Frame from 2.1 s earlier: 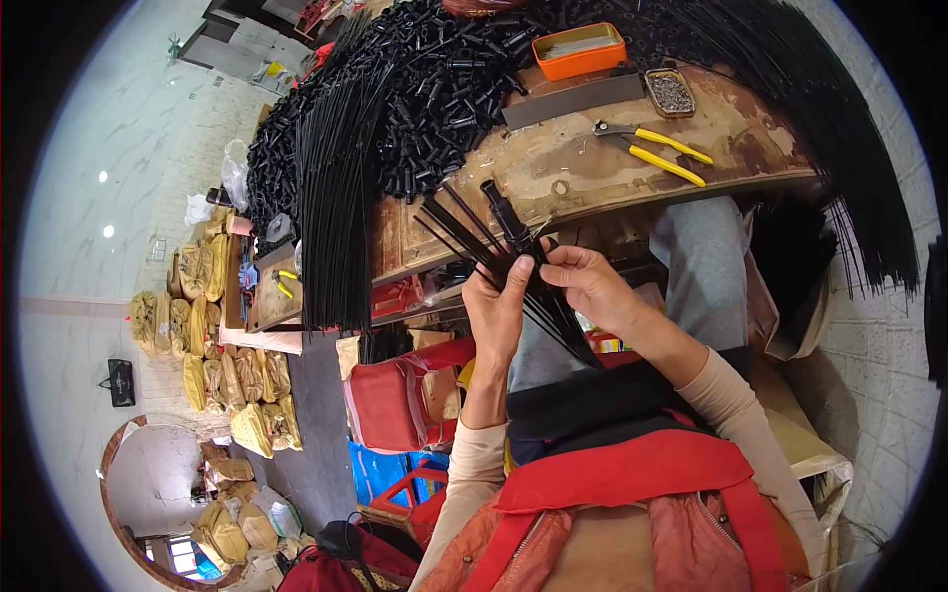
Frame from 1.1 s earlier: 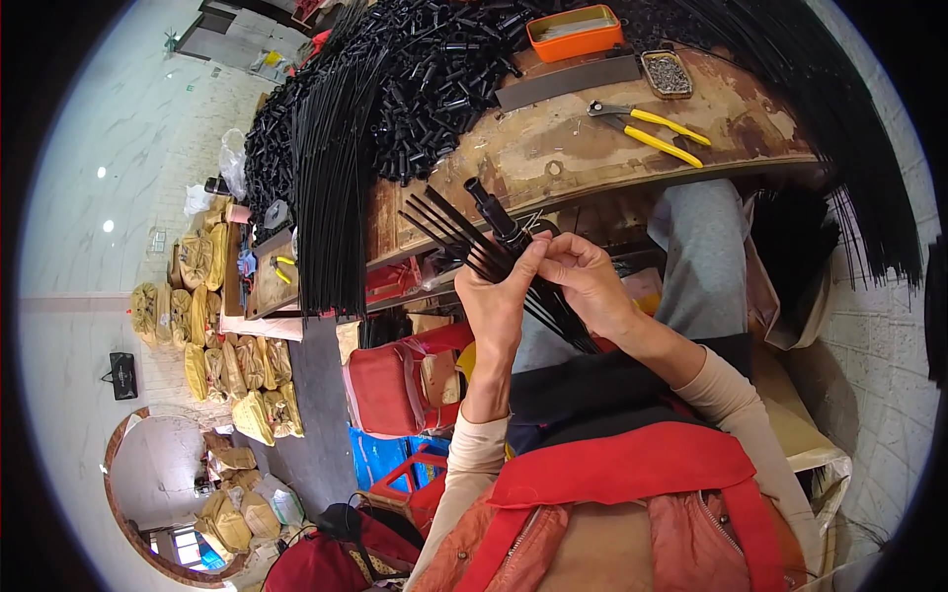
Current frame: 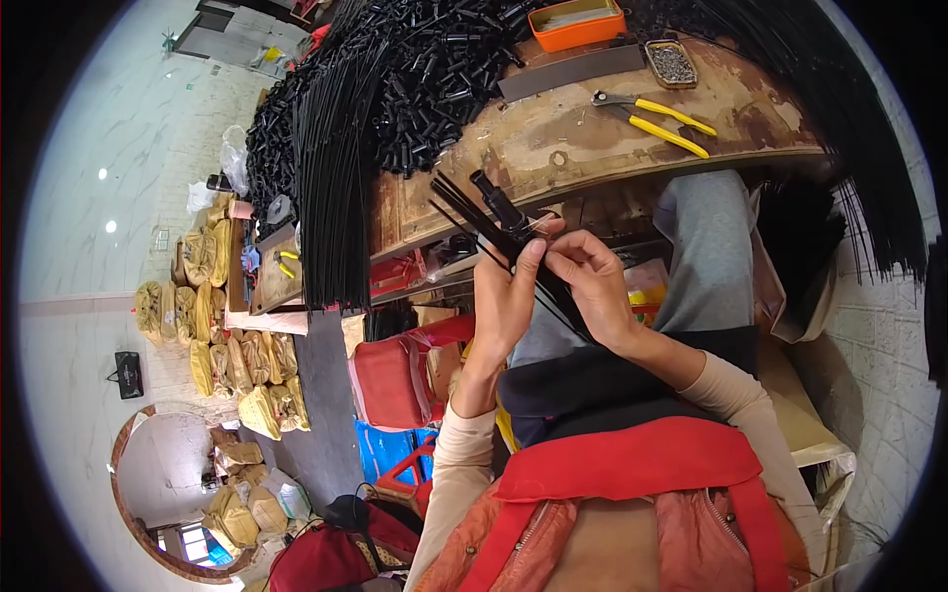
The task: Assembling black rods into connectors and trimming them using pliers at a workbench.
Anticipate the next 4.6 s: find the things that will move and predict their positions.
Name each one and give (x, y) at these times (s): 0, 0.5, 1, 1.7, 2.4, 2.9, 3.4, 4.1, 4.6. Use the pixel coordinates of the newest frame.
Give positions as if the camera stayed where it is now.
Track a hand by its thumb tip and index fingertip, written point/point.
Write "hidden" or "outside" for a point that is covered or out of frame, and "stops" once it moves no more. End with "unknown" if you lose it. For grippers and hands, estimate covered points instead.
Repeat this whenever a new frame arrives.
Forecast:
bundle of black rods with connector: (518, 255) (520, 263) (567, 244) (574, 233) (573, 263) (588, 257) (602, 257) (580, 249) (568, 263)
yellow-handled pliers: (652, 117) (652, 117) (652, 117) (678, 253) (653, 266) (683, 297) (686, 296) (660, 267) (657, 295)
left hand: (541, 240)/(550, 229) (542, 248)/(555, 249) (595, 254)/(596, 268) (610, 241)/(611, 233) (601, 276)/(614, 234) (618, 282)/(632, 238) (620, 265)/(645, 238) (607, 260)/(617, 230) (598, 271)/(604, 280)
right hand: (555, 256)/(548, 250) (552, 257)/(525, 255) (660, 188)/(657, 148) (680, 263)/(663, 231) (671, 264)/(640, 221) (673, 344)/(667, 302) (685, 323)/(678, 303) (666, 284)/(682, 292) (657, 280)/(678, 337)

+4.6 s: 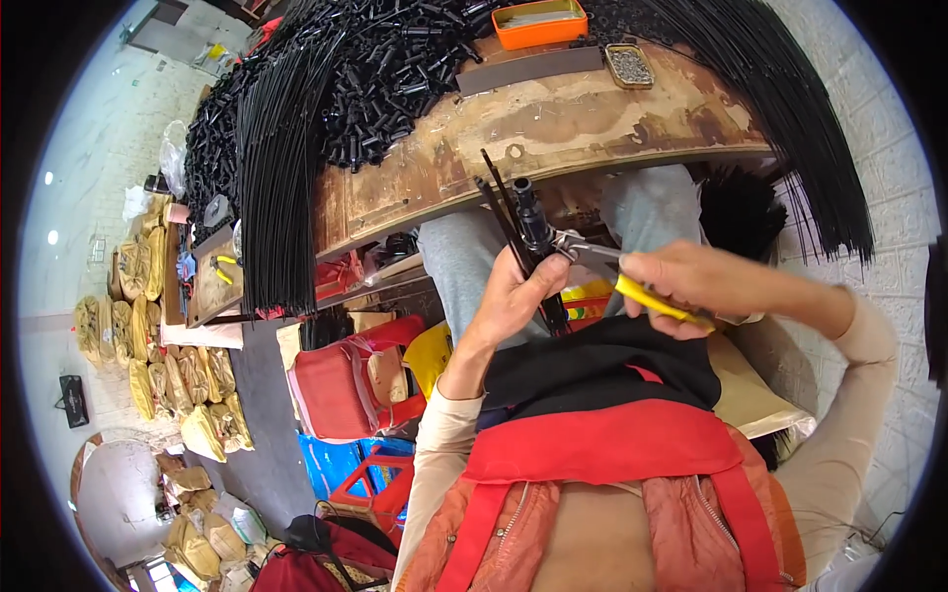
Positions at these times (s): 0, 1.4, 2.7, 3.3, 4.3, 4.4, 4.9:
yellow-handled pliers: (625, 277) (609, 217) (611, 256) (606, 252) (619, 252) (616, 264) (610, 242)
left hand: (563, 258)/(566, 268) (559, 255)/(558, 259) (553, 241)/(550, 259) (552, 241)/(549, 257) (534, 223)/(541, 213) (552, 248)/(558, 206) (550, 239)/(563, 213)
right hand: (625, 262)/(645, 317) (643, 204)/(584, 181) (619, 268)/(593, 229) (614, 268)/(594, 241) (632, 275)/(615, 233) (635, 304)/(620, 280) (639, 275)/(628, 239)

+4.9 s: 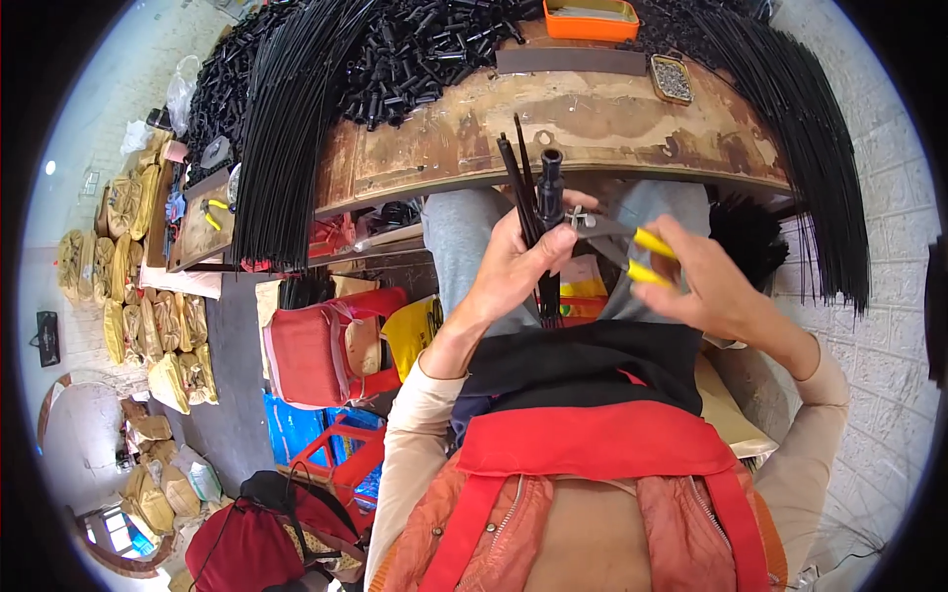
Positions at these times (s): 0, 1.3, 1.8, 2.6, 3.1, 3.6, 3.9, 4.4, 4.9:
bundle of black rods with connector: (541, 229) (534, 256) (535, 283) (536, 218) (533, 242) (527, 232) (535, 243) (539, 242) (520, 235)
yellow-handled pliers: (631, 247) (628, 296) (638, 324) (663, 60) (698, 50) (636, 167) (635, 201) (641, 213) (613, 226)
left hand: (575, 233)/(588, 209) (552, 270)/(562, 256) (558, 302)/(554, 283) (553, 211)/(566, 204) (552, 237)/(565, 228) (533, 224)/(557, 200) (522, 237)/(563, 204) (527, 240)/(565, 202) (501, 216)/(564, 188)
right hand: (651, 285)/(647, 248) (627, 292)/(614, 337) (628, 333)/(653, 371) (675, 74)/(677, 71) (672, 56)/(673, 63) (590, 204)/(582, 197) (579, 234)/(581, 218) (579, 240)/(582, 221) (614, 244)/(610, 248)

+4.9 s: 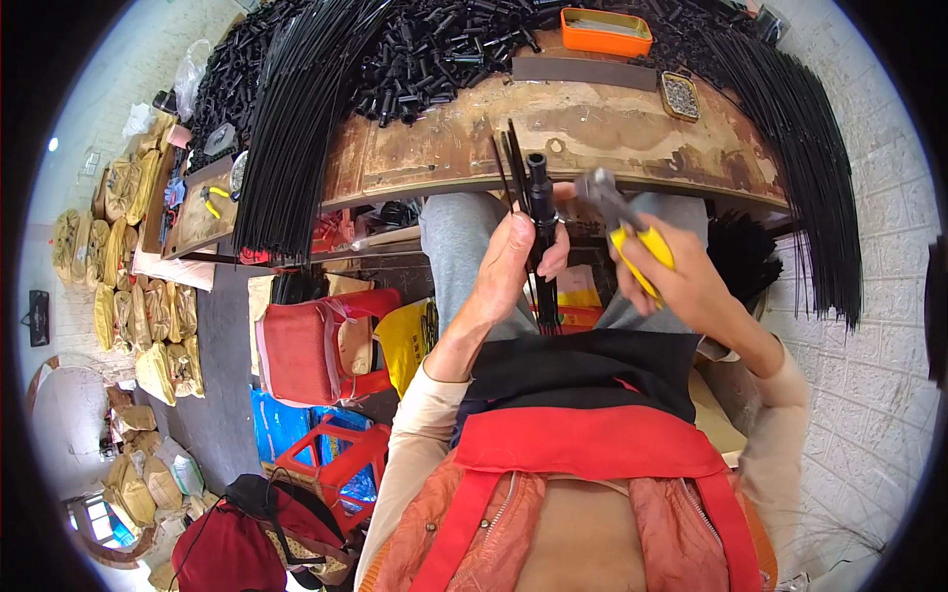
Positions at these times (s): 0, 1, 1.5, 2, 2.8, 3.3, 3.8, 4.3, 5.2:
bundle of black rods with connector: (536, 237) (562, 253) (485, 236) (535, 240) (598, 254) (591, 257) (598, 267) (591, 268) (585, 280)
yellow-handled pliers: (630, 232) (653, 286) (659, 170) (698, 139) stops
left hand: (522, 216)/(579, 195) (546, 248)/(601, 245) (445, 177)/(488, 161) (320, 218)/(367, 180) (584, 228)/(596, 207) (579, 233)/(582, 224) (590, 256)/(596, 239) (588, 267)/(585, 254) (585, 279)/(567, 261)
right hand: (626, 250)/(621, 255) (657, 305)/(654, 306) (652, 198)/(655, 165) (665, 308)/(659, 277) (592, 271)/(587, 215) (588, 281)/(598, 239) (594, 275)/(615, 255) (587, 275)/(615, 259) (596, 282)/(619, 255)

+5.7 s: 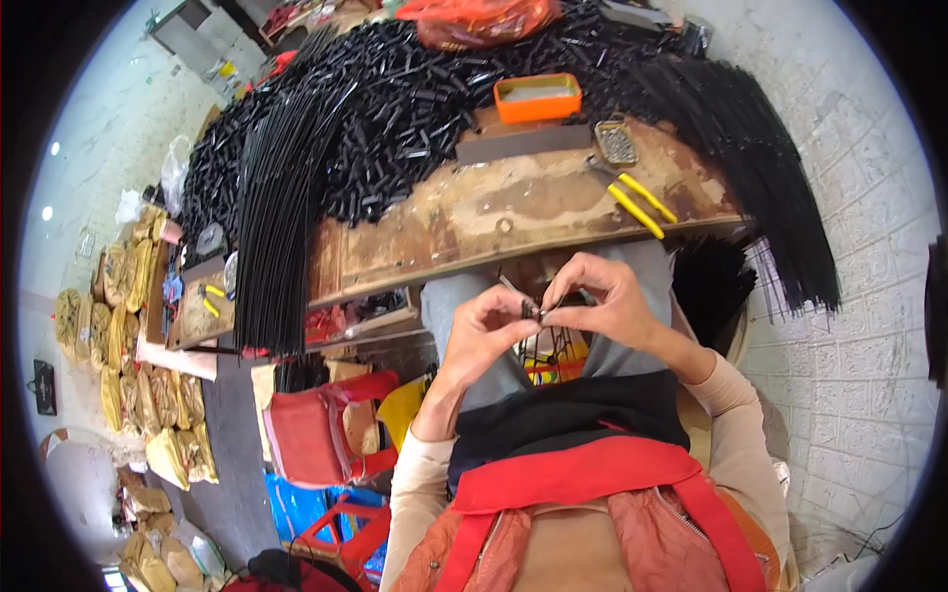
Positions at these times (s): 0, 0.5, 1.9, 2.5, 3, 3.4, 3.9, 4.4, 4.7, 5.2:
bundle of black rods with connector: (545, 337) (539, 298) (562, 313) (557, 324) (572, 330) (597, 325) (578, 315) (519, 316) (515, 309) (504, 302)
short black plastic cap connector: hidden hidden (583, 238) (575, 254) (587, 259) (617, 270) (578, 261) (495, 249) (478, 232) (475, 231)
left hand: (534, 328)/(528, 313) (532, 275)/(528, 270) (577, 275)/(585, 249) (568, 281)/(574, 263) (581, 286)/(582, 273) (594, 295)/(600, 282) (570, 288)/(556, 262) (520, 281)/(477, 229) (494, 255)/(478, 222) (481, 246)/(471, 210)
right hand: (552, 321)/(555, 301) (614, 182)/(605, 180) (589, 227)/(571, 226) (581, 239)/(570, 236) (595, 275)/(586, 251) (625, 300)/(616, 266) (583, 282)/(578, 252) (527, 318)/(521, 309) (509, 304)/(506, 296) (511, 303)/(507, 295)

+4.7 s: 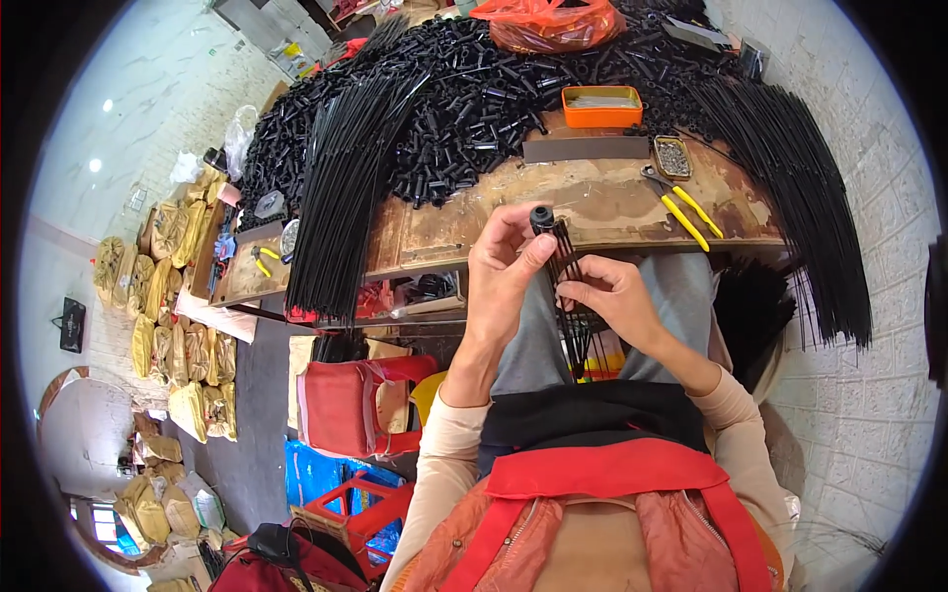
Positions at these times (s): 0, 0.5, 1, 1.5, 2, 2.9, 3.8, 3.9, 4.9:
bundle of black rods with connector: (567, 296) (557, 290) (547, 289) (546, 298) (566, 278) (555, 315) (563, 346) (561, 339) (545, 322)
yellow-handled pliers: (680, 204) (680, 204) (680, 204) (680, 204) (668, 186) (611, 251) (624, 341) (625, 318) (594, 289)
short black plastic cap connector: (542, 219) (539, 219) (525, 209) (516, 222) (560, 241) (546, 276) (562, 327) (562, 309) (541, 287)
left hand: (554, 241)/(542, 210) (543, 233)/(537, 200) (530, 222)/(528, 205) (532, 231)/(533, 215) (578, 252)/(574, 252) (572, 285)/(572, 240) (592, 348)/(606, 306) (593, 333)/(604, 287) (563, 301)/(581, 269)
right hand: (561, 293)/(559, 286) (562, 294)/(559, 287) (545, 295)/(549, 288) (545, 295)/(554, 291) (678, 222)/(687, 206) (636, 264)/(597, 224) (640, 384)/(636, 340) (642, 342)/(643, 298) (638, 320)/(645, 269)

